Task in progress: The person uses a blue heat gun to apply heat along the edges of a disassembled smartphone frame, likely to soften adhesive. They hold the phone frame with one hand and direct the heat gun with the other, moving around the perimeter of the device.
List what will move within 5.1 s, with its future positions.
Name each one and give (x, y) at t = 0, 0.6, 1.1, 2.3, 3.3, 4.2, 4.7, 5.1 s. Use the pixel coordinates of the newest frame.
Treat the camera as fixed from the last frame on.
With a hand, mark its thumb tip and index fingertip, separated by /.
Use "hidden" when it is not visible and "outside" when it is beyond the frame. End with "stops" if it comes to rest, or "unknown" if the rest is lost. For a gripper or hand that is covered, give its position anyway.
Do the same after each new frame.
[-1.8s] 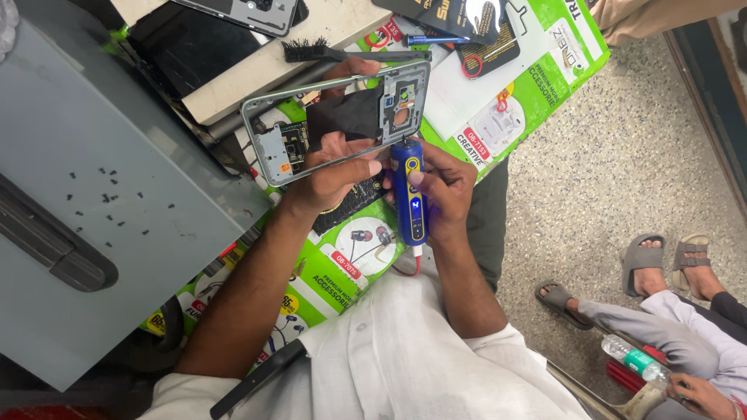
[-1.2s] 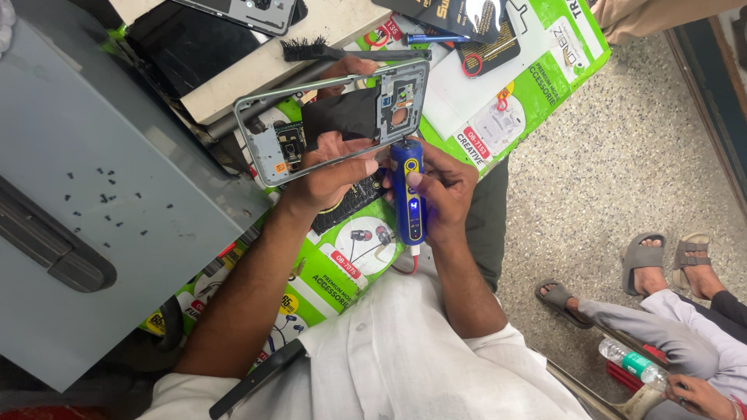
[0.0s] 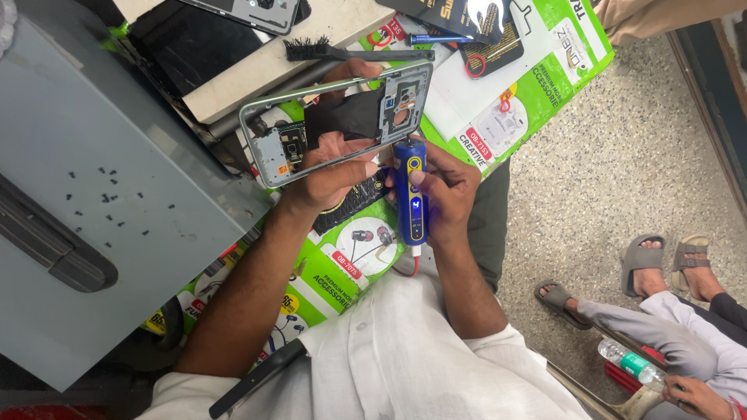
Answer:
gray smartphone frame with black film: (340, 120) (337, 119) (333, 118) (332, 120) (332, 116) (328, 115) (294, 108) (298, 108)
left hand: (367, 169)/(390, 146) (365, 167)/(387, 129) (361, 165)/(369, 95) (363, 166)/(381, 147) (368, 160)/(355, 71) (359, 162)/(357, 63) (347, 146)/(324, 62) (360, 149)/(335, 72)

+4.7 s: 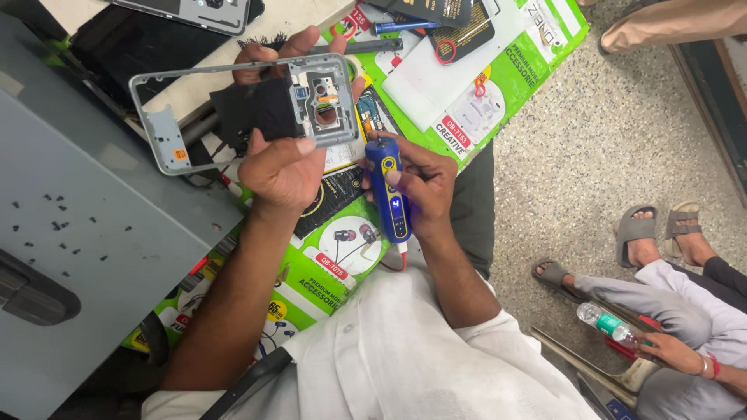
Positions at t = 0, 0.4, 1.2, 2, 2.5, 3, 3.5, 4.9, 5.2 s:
gray smartphone frame with black film: (247, 112) (253, 112) (264, 114) (262, 112) (263, 111) (262, 111) (263, 112) (267, 114) (260, 110)
left hand: (308, 146)/(272, 61) (325, 148)/(285, 71) (325, 149)/(297, 73) (327, 145)/(295, 72) (327, 144)/(295, 71) (325, 146)/(295, 70) (324, 148)/(296, 71) (325, 150)/(299, 72) (321, 150)/(292, 70)
right hand: (392, 176)/(376, 133) (390, 180)/(373, 138) (379, 184)/(366, 141) (377, 179)/(364, 137) (377, 183)/(366, 140) (379, 181)/(367, 137) (379, 178)/(368, 136) stops

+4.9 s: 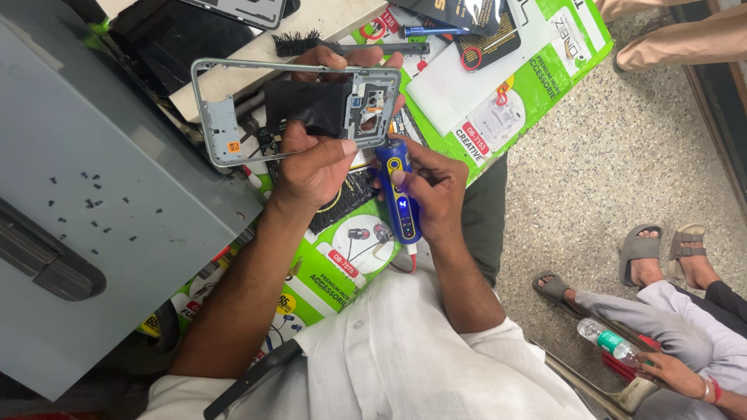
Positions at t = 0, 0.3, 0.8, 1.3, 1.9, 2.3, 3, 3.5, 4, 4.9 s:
gray smartphone frame with black film: (300, 108) (294, 103) (274, 91) (286, 96) (286, 96) (293, 97) stops
blue handheld heat tool with red cord: (399, 192) (404, 192) (391, 207) (382, 209) (390, 203) (385, 213) stops
left hand: (353, 148)/(336, 69) (349, 148)/(329, 67) (288, 108)/(321, 63) (281, 112)/(347, 86) (267, 96)/(341, 98) (281, 99)/(349, 99) (283, 97)/(349, 98) (282, 95)/(346, 105) (282, 97)/(347, 107) (293, 100)/(352, 108)
right hand: (401, 177)/(391, 137) (403, 177)/(392, 137) (391, 204)/(370, 166) (377, 207)/(362, 168) (388, 198)/(373, 158) (382, 214)/(365, 171) stops

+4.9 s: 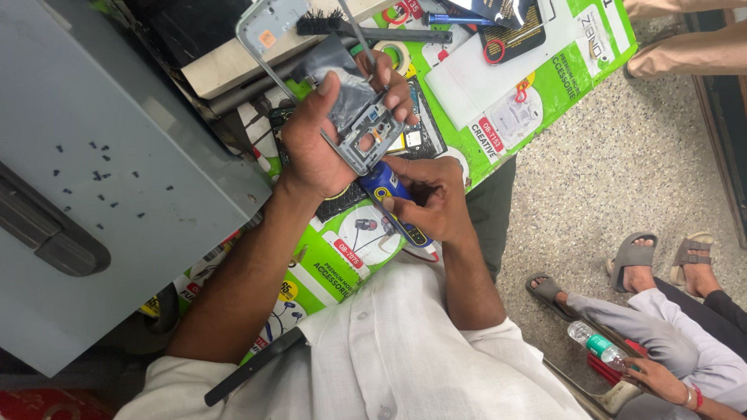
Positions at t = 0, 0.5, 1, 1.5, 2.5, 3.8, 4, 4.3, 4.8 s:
left hand: (320, 79)/(377, 92) (315, 81)/(376, 93) (326, 90)/(377, 97) (325, 92)/(376, 95) (335, 100)/(378, 98) (354, 129)/(390, 105) (348, 127)/(388, 105) (343, 121)/(381, 103) (338, 111)/(373, 92)

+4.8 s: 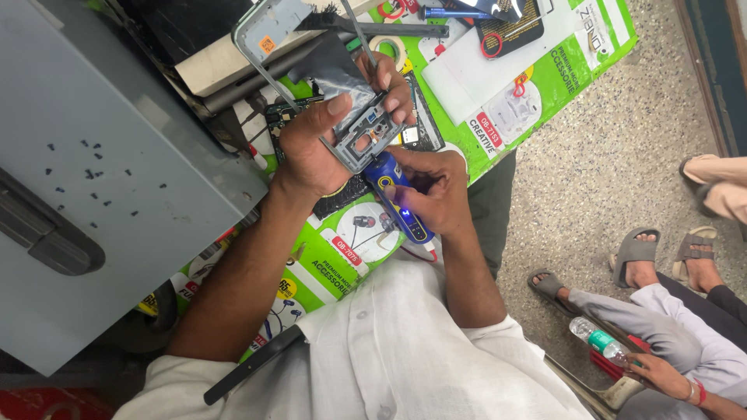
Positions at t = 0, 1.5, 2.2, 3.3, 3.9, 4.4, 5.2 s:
left hand: (334, 107)/(370, 88) (302, 55)/(388, 77) (313, 71)/(413, 76) (293, 64)/(381, 50) (306, 108)/(401, 48) (316, 118)/(390, 37) (327, 128)/(399, 42)

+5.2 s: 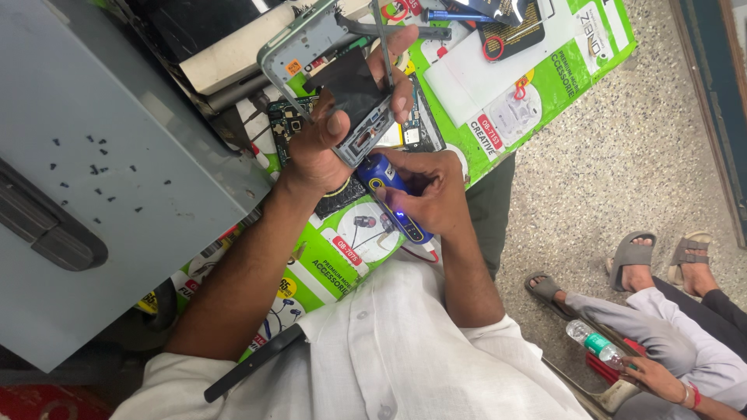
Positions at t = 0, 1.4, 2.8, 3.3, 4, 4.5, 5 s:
gray smartphone frame with black film: (333, 76) (351, 88) (360, 97) (360, 96) (345, 78) (350, 77) (416, 83)
blue handheld heat tool with red cord: (393, 199) (423, 174) (424, 187) (424, 186) (420, 184) (424, 185) (496, 136)
left hand: (335, 127)/(406, 44) (329, 91)/(410, 116) (358, 121)/(417, 126) (358, 118)/(414, 121) (294, 79)/(423, 76) (302, 94)/(414, 70) (404, 139)/(441, 96)
right hand: (386, 195)/(376, 155) (408, 155)/(420, 120) (402, 161)/(418, 155) (399, 157)/(416, 150) (455, 131)/(424, 129) (464, 130)/(451, 128) (539, 67)/(542, 72)

